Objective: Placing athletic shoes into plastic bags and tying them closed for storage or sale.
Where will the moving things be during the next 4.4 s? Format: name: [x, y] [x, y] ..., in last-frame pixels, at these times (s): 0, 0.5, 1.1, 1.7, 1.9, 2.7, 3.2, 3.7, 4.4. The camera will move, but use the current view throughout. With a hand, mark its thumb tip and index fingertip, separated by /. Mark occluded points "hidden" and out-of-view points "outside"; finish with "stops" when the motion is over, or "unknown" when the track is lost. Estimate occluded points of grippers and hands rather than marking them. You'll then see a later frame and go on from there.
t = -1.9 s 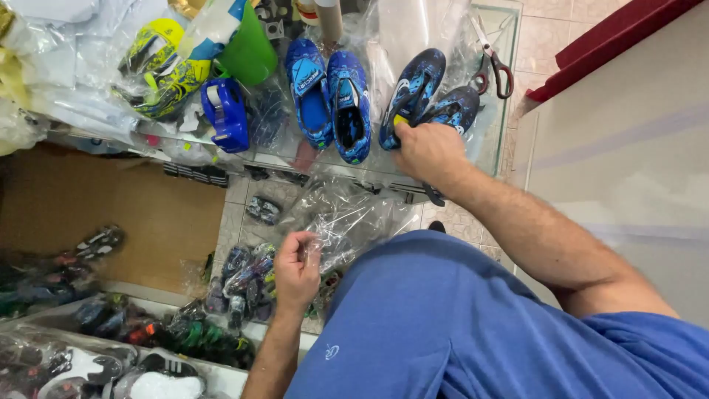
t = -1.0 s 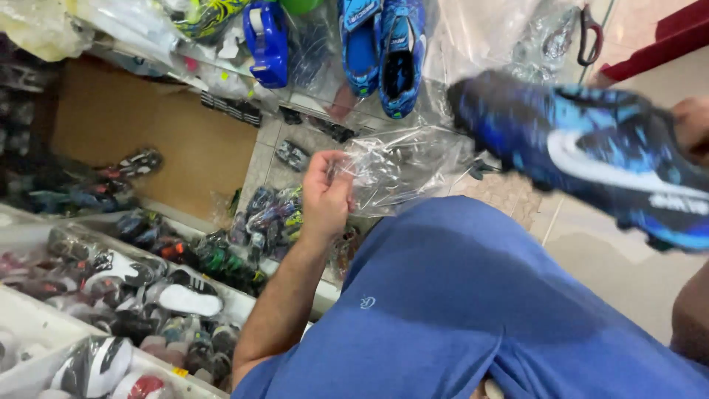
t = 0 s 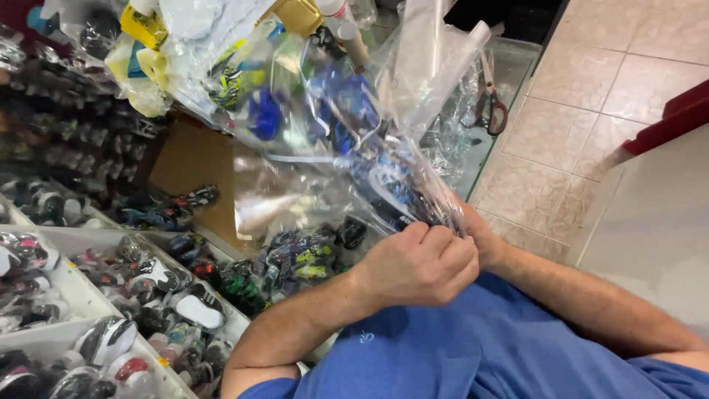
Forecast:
pair of black and blue soccer shoes: [393, 177] [485, 168] [498, 90] [491, 52] [481, 77] [497, 92] [460, 139] [427, 175] [362, 147]
clear plastic bag: [343, 150] [434, 90] [468, 20] [502, 53] [495, 78] [501, 142] [466, 178] [420, 191] [361, 164]
left hand: [467, 257]/[466, 251] [419, 164]/[383, 126] [398, 139]/[400, 134] [479, 254]/[468, 214] [461, 211]/[393, 155] [424, 245]/[422, 238] [408, 253]/[423, 240] [352, 235]/[340, 228] [298, 206]/[299, 190]
right hand: [450, 232]/[440, 220] [547, 182]/[510, 163] [561, 157]/[530, 141] [495, 154]/[505, 147] [467, 179]/[499, 170] [482, 167]/[511, 158] [457, 188]/[474, 171] [429, 224]/[435, 188] [358, 219]/[366, 219]

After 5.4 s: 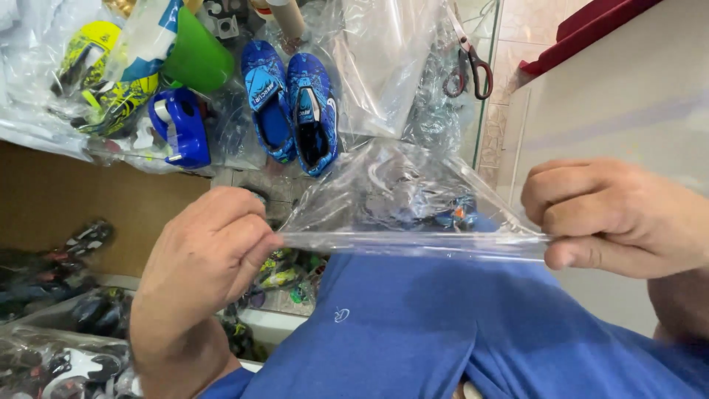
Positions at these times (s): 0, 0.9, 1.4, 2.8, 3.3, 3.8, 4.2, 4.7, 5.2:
pair of black and blue soccer shoes: [419, 199] [395, 182] [399, 182] [396, 224] [383, 236] [374, 233] [373, 186] [363, 176] [368, 177]
clear plastic bag: [408, 205] [388, 188] [395, 179] [405, 231] [387, 227] [364, 243] [385, 190] [378, 184] [389, 198]
left hand: [282, 235]/[248, 246] [235, 175]/[281, 191] [296, 179]/[294, 164] [416, 219]/[397, 228] [392, 177]/[391, 184] [365, 159]/[368, 173] [406, 222]/[400, 229] [410, 233]/[384, 216] [408, 212]/[385, 213]
right hand: [555, 262]/[572, 252] [492, 206]/[484, 203] [490, 169]/[494, 174] [405, 312]/[428, 300] [386, 281]/[401, 274] [383, 286]/[393, 275] [419, 240]/[415, 247] [409, 209]/[423, 206] [414, 197]/[424, 198]

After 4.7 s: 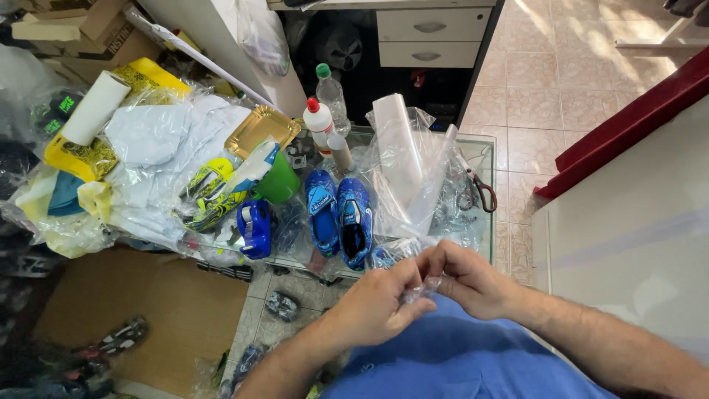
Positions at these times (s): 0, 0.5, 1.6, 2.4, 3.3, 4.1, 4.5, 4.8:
pair of black and blue soccer shoes: [393, 257] [397, 256] [400, 250] [400, 244] [408, 253] [409, 263] [410, 261] [421, 265]
clear plastic bag: [404, 264] [413, 272] [418, 267] [418, 257] [413, 255] [417, 266] stops
left hand: [432, 308]/[410, 292] [428, 285]/[410, 285] [427, 280]/[408, 281] [421, 265]/[412, 275] [405, 247]/[401, 244] [419, 264]/[406, 267] [385, 250]/[369, 258] [419, 271]/[402, 277]
right hand: [429, 281]/[439, 280] [431, 270]/[439, 272] [426, 257]/[431, 256] [428, 242]/[414, 237] [426, 253]/[433, 256] [431, 282]/[447, 280] [477, 293]/[490, 300] [463, 281]/[461, 303]

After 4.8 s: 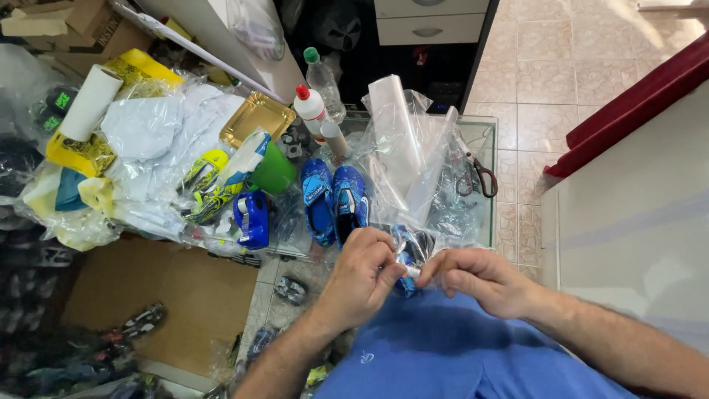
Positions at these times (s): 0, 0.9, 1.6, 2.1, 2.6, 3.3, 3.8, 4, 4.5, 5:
pair of black and blue soccer shoes: [408, 257] [412, 266] [420, 267] [413, 264] [412, 256] [410, 254] [410, 250] [412, 246] [418, 251] [423, 252]
clear plastic bag: [410, 259] [417, 260] [420, 261] [413, 257] [420, 263] [413, 248] [412, 241] [414, 239] [418, 246] [423, 247]
left hand: [404, 265]/[390, 270] [441, 302]/[430, 276] [427, 273]/[417, 279] [426, 275]/[419, 272] [431, 283]/[423, 283] [404, 224]/[393, 232] [399, 203]/[385, 214] [403, 208]/[388, 221] [401, 196]/[403, 214] [418, 200]/[411, 227]
right hand: [450, 274]/[449, 295] [433, 284]/[434, 279] [428, 278]/[449, 288] [429, 267]/[423, 258] [424, 295]/[435, 287] [433, 246]/[453, 246] [434, 245]/[457, 259] [435, 250]/[460, 263] [457, 206]/[461, 230] [451, 207]/[462, 233]

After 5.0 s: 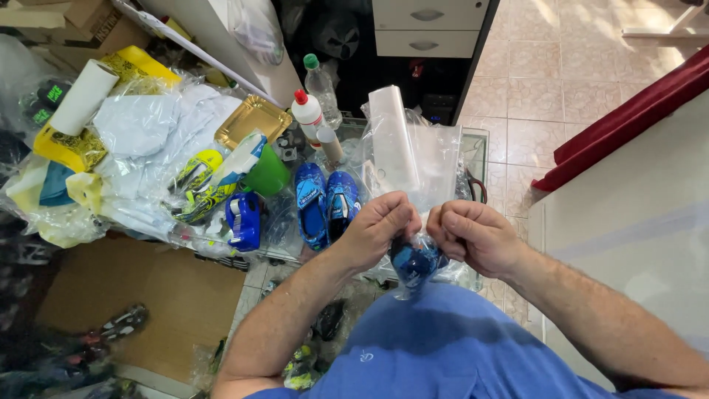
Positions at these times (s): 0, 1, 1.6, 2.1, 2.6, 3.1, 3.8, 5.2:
pair of black and blue soccer shoes: [417, 255] [419, 247] [417, 238] [413, 246] [411, 252] [408, 249] [412, 249] [418, 259]
clear plastic bag: [417, 250] [419, 242] [416, 230] [413, 243] [411, 250] [408, 247] [411, 240] [416, 248]
left hand: [414, 204]/[405, 230] [412, 185]/[420, 211] [413, 198]/[407, 209] [419, 216]/[408, 220] [417, 221]/[410, 227] [413, 225]/[419, 208] [405, 223]/[404, 227] [411, 227]/[411, 230]
right hand: [445, 213]/[454, 238] [449, 207]/[460, 231] [439, 196]/[437, 218] [412, 234]/[416, 217] [414, 232]/[416, 226] [414, 226]/[413, 225] [410, 231]/[427, 237] [411, 237]/[421, 235]

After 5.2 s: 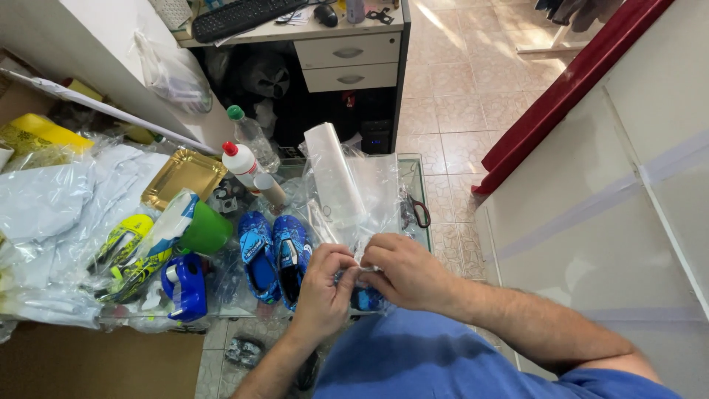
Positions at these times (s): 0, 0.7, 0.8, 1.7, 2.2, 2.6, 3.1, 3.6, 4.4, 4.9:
pair of black and blue soccer shoes: [369, 297] [364, 297] [364, 298] [360, 291] [348, 259] [324, 255] [81, 285] [97, 255] [102, 238] [102, 238]
clear plastic bag: [366, 286] [362, 284] [362, 282] [359, 278] [341, 262] [319, 259] [74, 294] [93, 257] [101, 238] [101, 238]
left hand: [356, 267]/[357, 269] [354, 265]/[354, 272] [352, 264]/[353, 272] [379, 294]/[364, 261] [316, 332]/[281, 289] [252, 354]/[261, 269] [64, 380]/[40, 342] [44, 276]/[50, 293] [290, 295]/[278, 290] [359, 295]/[351, 295]
right hand: [359, 276]/[368, 271] [369, 280]/[390, 281] [369, 284]/[390, 286] [361, 288]/[384, 295] [422, 248]/[386, 225] [378, 270]/[367, 228] [333, 315]/[309, 263] [351, 330]/[333, 292] [355, 266]/[351, 245] [363, 149]/[374, 150]

